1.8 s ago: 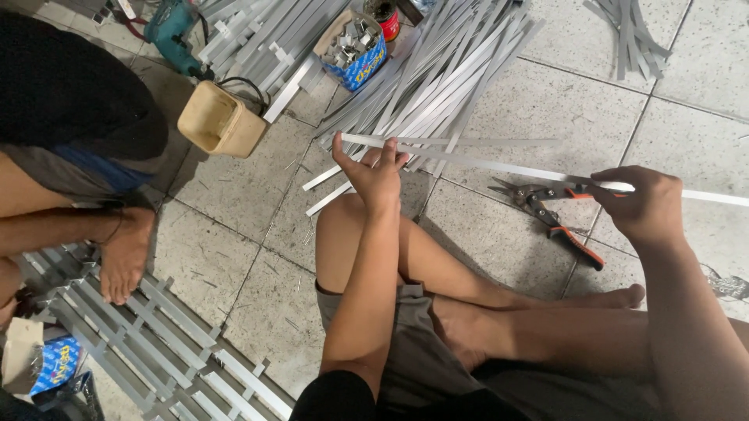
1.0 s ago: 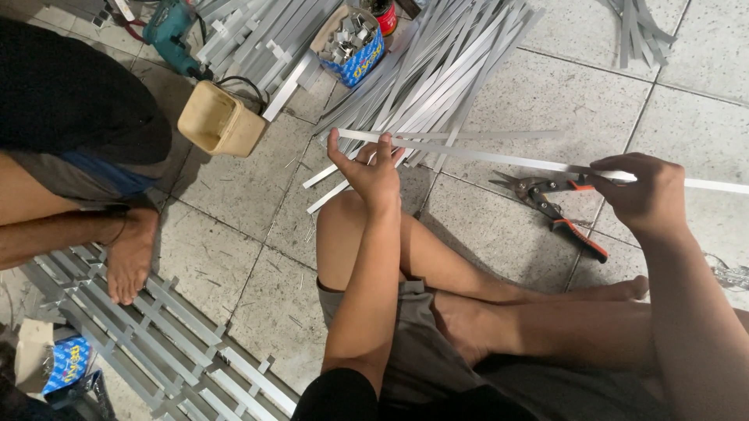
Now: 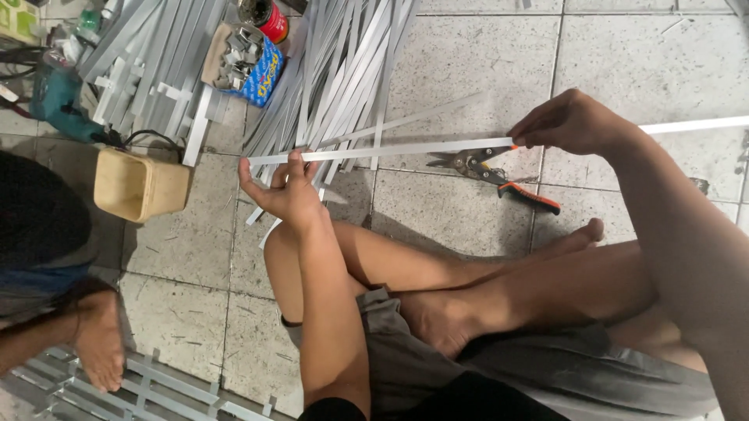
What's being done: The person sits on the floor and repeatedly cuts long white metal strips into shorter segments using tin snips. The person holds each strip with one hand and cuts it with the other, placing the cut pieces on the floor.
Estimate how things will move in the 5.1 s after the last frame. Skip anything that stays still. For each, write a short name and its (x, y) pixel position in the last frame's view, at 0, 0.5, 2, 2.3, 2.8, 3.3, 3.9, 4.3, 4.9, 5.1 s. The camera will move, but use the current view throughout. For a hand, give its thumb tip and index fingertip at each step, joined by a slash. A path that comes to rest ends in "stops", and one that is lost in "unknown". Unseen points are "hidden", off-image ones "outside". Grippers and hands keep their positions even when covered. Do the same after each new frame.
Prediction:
orange and black tin snips: (487, 170) (487, 170) (487, 170) (487, 170) (483, 169) (491, 182) (457, 175) (449, 169) stops
long white metal strip: (497, 143) (474, 143) (485, 133) (486, 131) (470, 122) (446, 102) (471, 98) (468, 101) (468, 101) (459, 103)
short white metal template strip: (380, 151) (383, 149) (366, 147) (370, 140) (319, 144) (265, 138) (268, 128) (267, 130) (270, 130) (248, 143)
left hand: (293, 155)/(245, 160) (293, 152)/(243, 156) (452, 144)/(448, 145) (453, 136)/(448, 143) (421, 132)/(418, 130) (384, 118)/(380, 115) (379, 114)/(375, 109) (382, 117)/(379, 113) (382, 117)/(379, 113) (378, 120)/(371, 115)
right hand: (523, 143)/(513, 136) (522, 141)/(514, 140) (510, 131)/(505, 124) (504, 134)/(499, 120) (475, 185)/(472, 154) (493, 223)/(504, 193) (426, 223)/(428, 222) (425, 224)/(428, 219) (426, 218)/(430, 209) (424, 216)/(427, 207)

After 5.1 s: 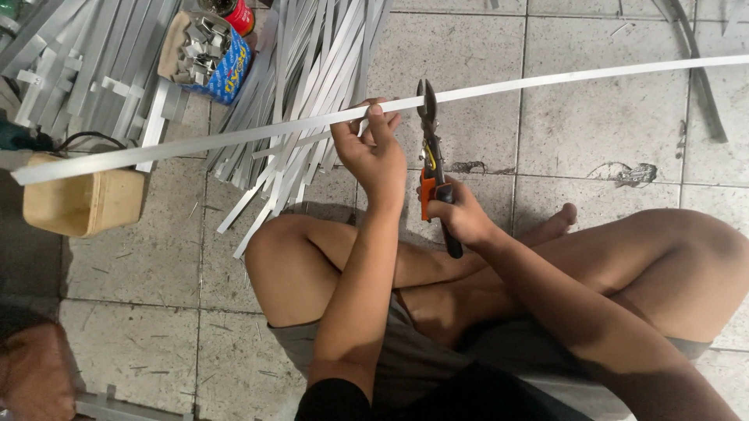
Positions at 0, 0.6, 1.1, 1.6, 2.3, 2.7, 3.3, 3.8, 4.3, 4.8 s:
orange and black tin snips: (432, 164) (425, 167) (423, 166) (422, 172) (421, 167) (423, 167) (460, 169) (461, 177) stops
long white metal strip: (445, 96) (438, 98) (437, 97) (437, 98) (434, 100) (438, 100) (573, 70) (573, 70) (575, 57) (576, 142)
short white metal template strip: (234, 138) (234, 163) (236, 160) (239, 157) (240, 155) (242, 156) (311, 66) (324, 56) (290, 31) (318, 130)
left hand: (374, 110)/(366, 106) (374, 118)/(362, 117) (371, 119)/(354, 116) (365, 122)/(352, 120) (368, 120)/(357, 119) (371, 119)/(359, 118) (306, 150)/(303, 139) (289, 152)/(288, 152) (286, 144)/(293, 138) (419, 146)/(418, 140)
right hand: (421, 209)/(422, 200) (416, 212)/(416, 203) (417, 212)/(414, 198) (419, 221)/(414, 204) (422, 215)/(415, 198) (419, 211)/(414, 193) (482, 194)/(488, 150) (559, 86)/(572, 52) (582, 55)/(578, 55) (473, 148)/(464, 142)

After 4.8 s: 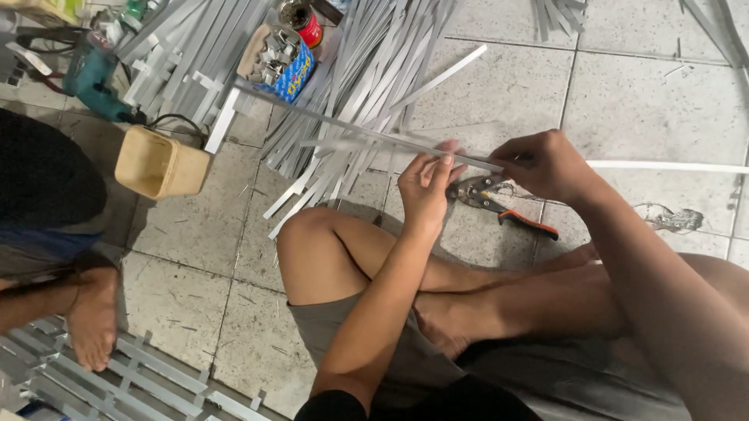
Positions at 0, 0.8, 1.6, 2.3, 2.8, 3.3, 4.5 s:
long white metal strip: (597, 165) (465, 153) (441, 157) (433, 158) (440, 158) (476, 158) (455, 153)
short white metal template strip: (363, 131) (368, 139) (368, 143) (365, 147) (368, 148) (373, 152) (374, 149)
left hand: (452, 156)/(451, 152) (439, 154)/(439, 159) (301, 136)/(240, 141) (269, 140)/(229, 141) stops
right hand: (504, 166)/(496, 160) (487, 155)/(484, 145) (509, 153)/(506, 145) (505, 156)/(505, 150) (507, 156)/(508, 149) (522, 168)/(507, 152) (513, 162)/(509, 150)

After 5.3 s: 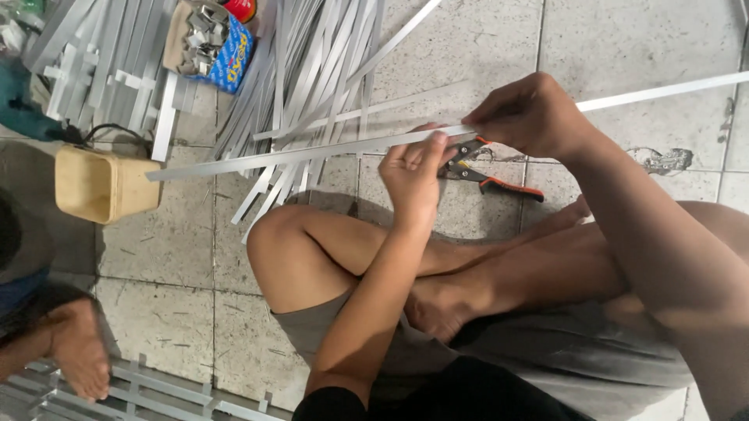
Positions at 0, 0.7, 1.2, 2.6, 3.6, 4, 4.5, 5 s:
orange and black tin snips: (472, 168) (471, 168) (468, 155) (411, 163) (462, 190) (454, 181) (458, 191) (458, 191)
long white metal strip: (456, 131) (438, 111) (414, 96) (421, 94) (606, 141) (606, 141) (553, 132) (555, 108)
short white metal template strip: (316, 152) (270, 144) (219, 133) (218, 127) (311, 55) (301, 34) (310, 39) (321, 35)
left hand: (441, 139)/(429, 162) (397, 118)/(393, 115) (371, 105)/(365, 101) (372, 104)/(368, 98) (306, 145)/(307, 147) (309, 132)/(302, 125) (300, 135)/(294, 124) (384, 146)/(379, 149)
right hand: (478, 129)/(469, 124) (487, 210)/(471, 135) (479, 194)/(472, 157) (390, 203)/(392, 181) (484, 207)/(477, 173) (474, 224)/(464, 154) (506, 145)/(512, 120) (515, 111)/(512, 103)

